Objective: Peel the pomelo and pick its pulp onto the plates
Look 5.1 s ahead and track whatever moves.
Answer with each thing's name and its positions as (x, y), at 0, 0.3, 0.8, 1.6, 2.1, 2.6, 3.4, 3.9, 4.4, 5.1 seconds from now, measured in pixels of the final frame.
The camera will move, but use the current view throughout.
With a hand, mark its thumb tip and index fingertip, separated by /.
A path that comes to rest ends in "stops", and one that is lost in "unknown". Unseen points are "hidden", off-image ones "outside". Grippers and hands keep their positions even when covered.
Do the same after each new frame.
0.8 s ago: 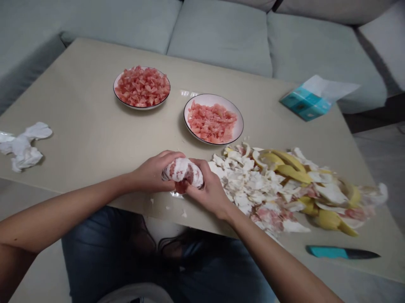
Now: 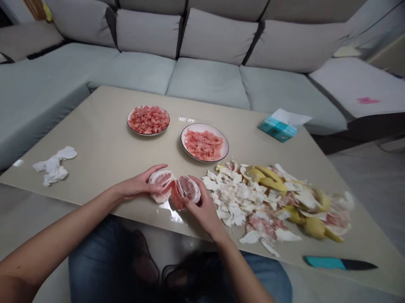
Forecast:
peeled pomelo half: (161, 184) (157, 189) (151, 197) (138, 203) (137, 174) (131, 169) stops
peeled pomelo half: (186, 191) (183, 199) (183, 211) (174, 210) (174, 196) (174, 182) (174, 182) (174, 182) (174, 182) (179, 201)
crumpled white tissue: (55, 166) (55, 166) (55, 166) (55, 166) (55, 166) (55, 161) (99, 202) (75, 192) (76, 178) (76, 178)
left hand: (164, 186)/(167, 167) (164, 188)/(164, 175) (147, 186)/(157, 182) (139, 185)/(154, 194) (137, 165)/(141, 163) (66, 167)/(70, 164) (88, 202)/(103, 187) unknown
right hand: (184, 197)/(188, 178) (180, 202)/(183, 183) (188, 199)/(180, 195) (173, 192)/(160, 198) unknown

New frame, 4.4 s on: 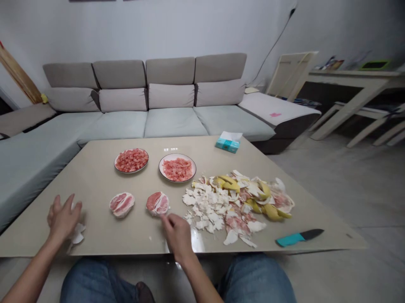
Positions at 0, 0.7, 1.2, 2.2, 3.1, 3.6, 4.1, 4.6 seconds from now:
peeled pomelo half: (158, 204) (163, 219) (168, 238) (172, 211) (173, 203) (177, 204) (177, 204) (178, 210)
right hand: (160, 215)/(160, 222) (165, 224)/(166, 210) (169, 240)/(169, 230) (177, 217)/(174, 211) (177, 207)/(178, 202) (180, 210)/(179, 204) (180, 210)/(179, 201) (179, 218)/(177, 205)

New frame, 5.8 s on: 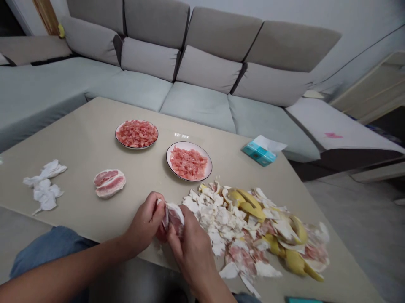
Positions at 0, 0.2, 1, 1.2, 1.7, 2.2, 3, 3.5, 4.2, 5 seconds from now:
peeled pomelo half: (171, 219) (171, 218) (173, 216) (173, 217) (174, 218) (176, 219) (166, 212) (165, 215) (159, 213) (162, 217)
left hand: (165, 200)/(164, 208) (164, 200)/(164, 206) (166, 209)/(164, 212) (169, 206)/(169, 210) (165, 199)/(168, 204) (156, 190)/(164, 192) (166, 198)/(164, 190) (169, 211)/(169, 200) (173, 233)/(161, 193) (169, 238)/(166, 194)
right hand: (175, 224)/(176, 207) (174, 222)/(177, 206) (176, 221)/(178, 205) (178, 219)/(179, 202) (180, 216)/(178, 204) (180, 212)/(175, 208) (163, 219)/(166, 205) (170, 218)/(172, 222) (176, 220)/(180, 195) (177, 221)/(180, 199)

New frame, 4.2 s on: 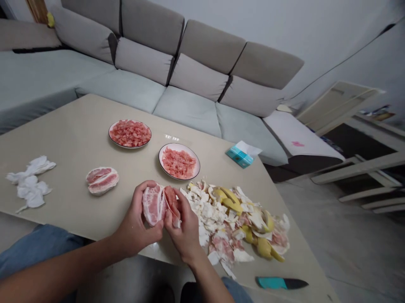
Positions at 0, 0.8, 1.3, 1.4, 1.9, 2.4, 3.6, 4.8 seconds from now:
peeled pomelo half: (154, 205) (160, 209) (156, 210) (156, 211) (153, 210) (129, 209) hidden (121, 221)
pink pomelo segment: (172, 207) (175, 211) (175, 209) (175, 210) (181, 212) (173, 210) (134, 194) (118, 196)
left hand: (166, 223)/(156, 187) (162, 228)/(160, 189) (169, 216)/(160, 193) (169, 220)/(162, 195) (155, 221)/(162, 192) (150, 216)/(158, 191) unknown
right hand: (168, 212)/(173, 190) (169, 214)/(172, 194) (168, 211)/(174, 190) (168, 210)/(170, 193) (171, 206)/(168, 200) (162, 203)/(161, 197) (139, 197)/(134, 191) (154, 209)/(157, 196)

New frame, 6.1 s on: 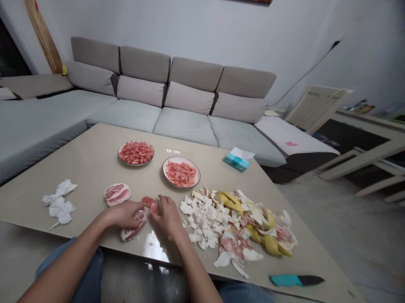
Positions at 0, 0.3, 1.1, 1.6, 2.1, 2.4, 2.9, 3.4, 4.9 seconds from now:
peeled pomelo half: (134, 226) (126, 214) stops
pink pomelo segment: (149, 204) (149, 203) (174, 206) (170, 211) (169, 218) (168, 215) (168, 206) (168, 211) (170, 218)
left hand: (137, 220)/(144, 217) (137, 213)/(145, 206) (172, 216)/(169, 216) (172, 207)/(166, 216) (171, 215)/(162, 221) (172, 212)/(167, 218) (170, 207)/(167, 212) (172, 215)/(171, 195) (172, 207)/(169, 205)
right hand: (154, 211)/(158, 196) (156, 209)/(154, 197) (175, 211)/(176, 196) (175, 210)/(174, 198) (176, 216)/(171, 204) (176, 210)/(173, 201) (169, 208)/(168, 210) stops

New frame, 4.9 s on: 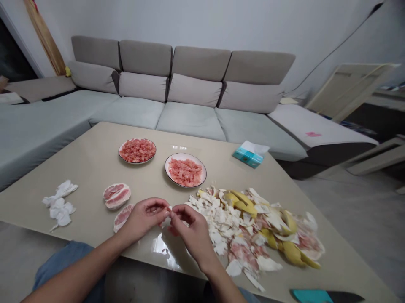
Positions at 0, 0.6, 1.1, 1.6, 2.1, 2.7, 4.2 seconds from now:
pink pomelo segment: (172, 221) (179, 250) stops
small piece of pomelo pulp: hidden (163, 222) (160, 216) (161, 215) (158, 214) (152, 206) (170, 218)
left hand: (171, 211)/(169, 208) (170, 213)/(172, 212) (164, 200)/(165, 205) (167, 205)/(168, 206) (163, 204)/(166, 204) (153, 196)/(157, 197) (172, 215)/(171, 211)
right hand: (170, 212)/(170, 213) (170, 213)/(167, 218) (167, 211)/(167, 218) (168, 209)/(166, 219) (165, 213)/(162, 222) (198, 214)/(197, 214) (173, 212)/(171, 213)

